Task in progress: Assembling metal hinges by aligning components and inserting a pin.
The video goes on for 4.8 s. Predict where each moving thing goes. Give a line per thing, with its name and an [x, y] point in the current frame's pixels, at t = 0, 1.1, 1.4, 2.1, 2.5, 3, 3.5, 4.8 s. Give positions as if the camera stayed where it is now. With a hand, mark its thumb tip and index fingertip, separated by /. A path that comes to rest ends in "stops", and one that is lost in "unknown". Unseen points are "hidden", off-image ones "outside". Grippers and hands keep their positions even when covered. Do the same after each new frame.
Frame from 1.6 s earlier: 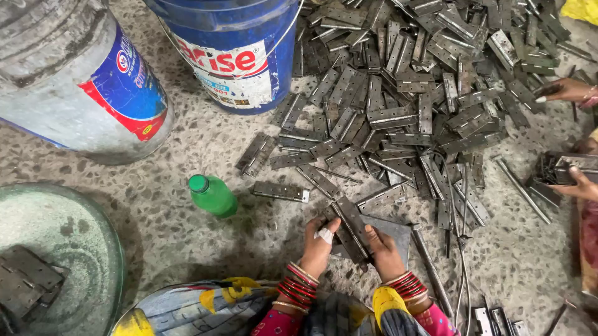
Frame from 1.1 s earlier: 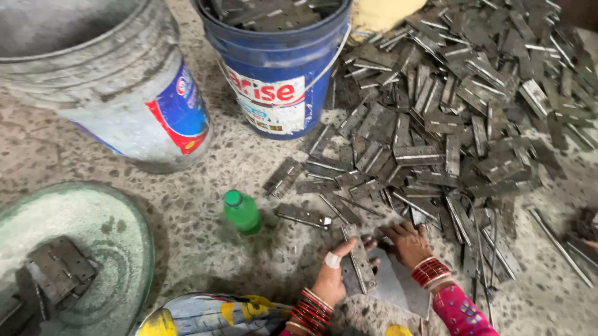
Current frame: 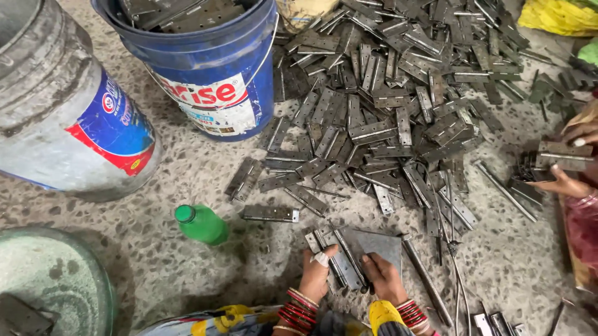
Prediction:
stack of metal hinges: [332, 261] [329, 252] [330, 255] [326, 256] [327, 260] [330, 261] [332, 259] [315, 262]
folded steel hinge: [383, 198] [383, 198] [383, 198] [383, 198] [379, 189] [373, 210] [346, 262] hidden
folded steel hinge: hidden [383, 213] [380, 236] [353, 244] hidden hidden hidden hidden
left hand: [335, 245]/[329, 240] [330, 250]/[328, 238] [336, 245]/[324, 244] [324, 239]/[316, 238] [326, 242]/[333, 241] [330, 240]/[334, 240] [334, 241]/[321, 241] [313, 242]/[314, 244]
right hand: [365, 259]/[363, 259] [390, 216]/[394, 209] [379, 250]/[385, 238] [371, 252]/[365, 250] [368, 202]/[386, 192] [380, 211]/[378, 217] [355, 274]/[350, 263] [280, 217]/[280, 205]

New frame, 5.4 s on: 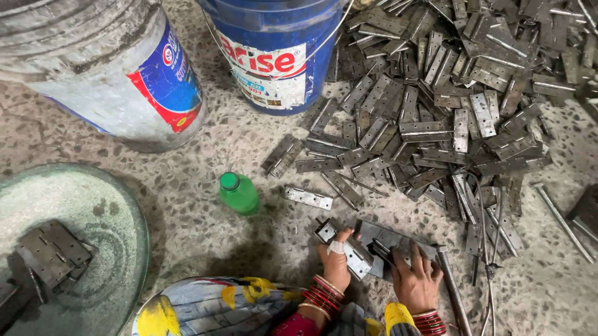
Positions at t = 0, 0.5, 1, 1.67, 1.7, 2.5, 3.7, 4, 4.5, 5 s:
stack of metal hinges: [344, 249] [348, 247] [340, 247] [342, 244] [343, 243] [353, 251] [383, 253] [417, 243] [418, 244] [413, 241]
thick steel bolt hammer: [452, 289] [452, 289] [452, 289] [452, 289] [452, 289] [452, 289] [452, 289] [443, 268] [482, 258] [449, 249]
folded steel hinge: [342, 189] [342, 189] [337, 193] [388, 248] [386, 248] hidden hidden hidden hidden hidden
left hand: [346, 231]/[343, 232] [349, 235]/[350, 229] [342, 232]/[332, 235] [345, 232]/[340, 229] [346, 232]/[343, 229] [355, 234]/[355, 223] [394, 249]/[388, 238] [432, 256]/[416, 226] [428, 258]/[419, 229] [427, 258]/[414, 230]
right hand: [393, 264]/[398, 247] [373, 205]/[375, 202] [341, 210]/[349, 192] [397, 265]/[402, 247] [397, 265]/[400, 251] [328, 207]/[333, 193] [431, 283]/[437, 264] [443, 302]/[453, 291] [483, 302]/[481, 292] [455, 292]/[461, 274]

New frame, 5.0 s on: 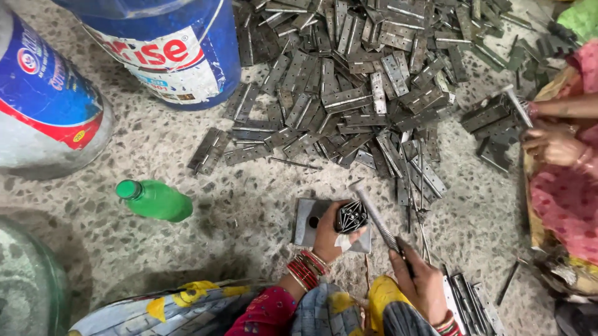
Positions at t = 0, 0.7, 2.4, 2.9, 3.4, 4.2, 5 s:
stack of metal hinges: [351, 217] [354, 221] [315, 213] outside hidden hidden hidden
thick steel bolt hammer: [377, 220] [403, 225] [388, 232] stops
long forked wire rake: [420, 215] [420, 215] [420, 215] [420, 215] [420, 215] [423, 207] [394, 139]
left hand: [365, 231]/[351, 207] [365, 230]/[353, 206] [308, 197]/[312, 194] outside [246, 186]/[254, 179] [309, 210]/[305, 204] [319, 219]/[314, 212]
right hand: [393, 259]/[398, 241] [404, 258]/[414, 239] unknown

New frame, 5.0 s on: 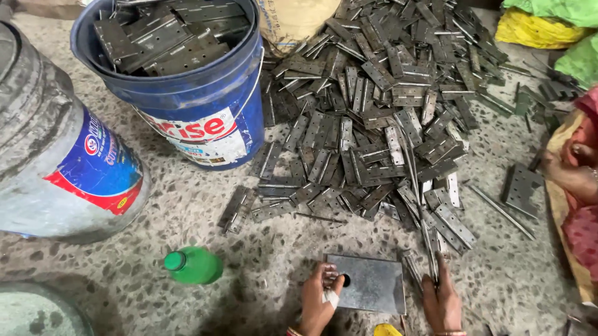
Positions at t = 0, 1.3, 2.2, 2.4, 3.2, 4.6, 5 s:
steel block with a hole: [365, 284] [361, 296] stops
long forked wire rake: [421, 215] [416, 247] [411, 240] [409, 237] [393, 229] [365, 292] [324, 191]
right hand: [427, 276]/[442, 252] [440, 302]/[445, 272] unknown

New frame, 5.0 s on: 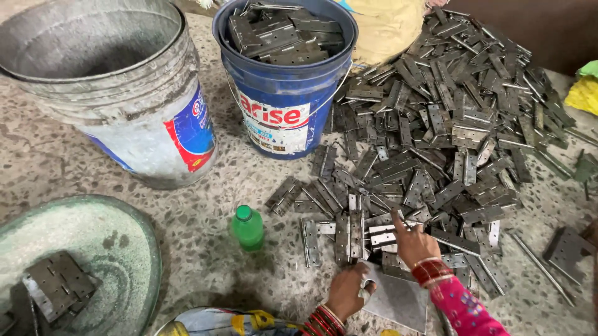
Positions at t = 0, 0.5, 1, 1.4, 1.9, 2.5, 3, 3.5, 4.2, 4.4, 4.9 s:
long forked wire rake: [376, 191] [392, 236] [347, 246] [381, 252] [371, 236] [434, 213] [432, 218] [464, 245] [434, 267] [431, 290] [471, 270]
right hand: [402, 236]/[396, 212] [432, 307]/[432, 280] [397, 307]/[390, 275] [429, 310]/[428, 276] [411, 301]/[411, 269] [450, 282]/[461, 255] [441, 302]/[443, 265] [468, 322]/[486, 294] outside/[454, 322] outside/[471, 330] [443, 317]/[457, 294]

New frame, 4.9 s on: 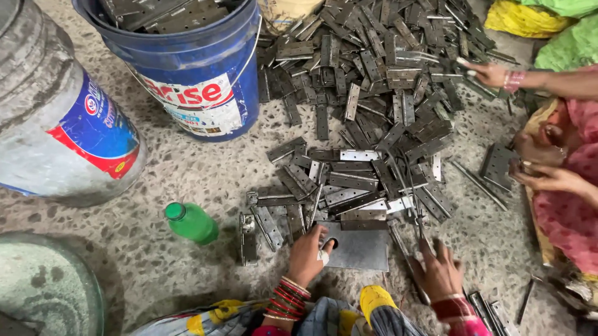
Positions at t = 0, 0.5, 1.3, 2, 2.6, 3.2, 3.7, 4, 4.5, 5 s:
long forked wire rake: [417, 219] [402, 209] stops
stack of metal hinges: hidden [322, 236] [320, 251] [323, 251] [316, 248] [322, 250] [318, 252] [321, 256] [318, 253] [315, 256]
folded steel hinge: hidden hidden hidden hidden [369, 206] [368, 212] [319, 250] hidden hidden hidden
folded steel hinge: [353, 181] [353, 181] [353, 181] [353, 181] [353, 181] [353, 181] [353, 181] [347, 184] [336, 196] [315, 253]
left hand: [332, 243]/[325, 233] [336, 237]/[332, 229] [320, 229]/[327, 226] [326, 234]/[331, 230] [319, 234]/[324, 231] [323, 232]/[327, 231] [322, 239]/[326, 238] [324, 242]/[325, 240] [314, 233]/[322, 232] [317, 241]/[322, 241]
right hand: [410, 260]/[419, 237] [359, 207]/[362, 209] [364, 222]/[370, 208] [371, 205]/[373, 192] [337, 240]/[343, 227] [383, 215]/[386, 215] [347, 217]/[350, 198] [351, 191]/[360, 172] [348, 213]/[349, 207] [350, 207]/[351, 187]

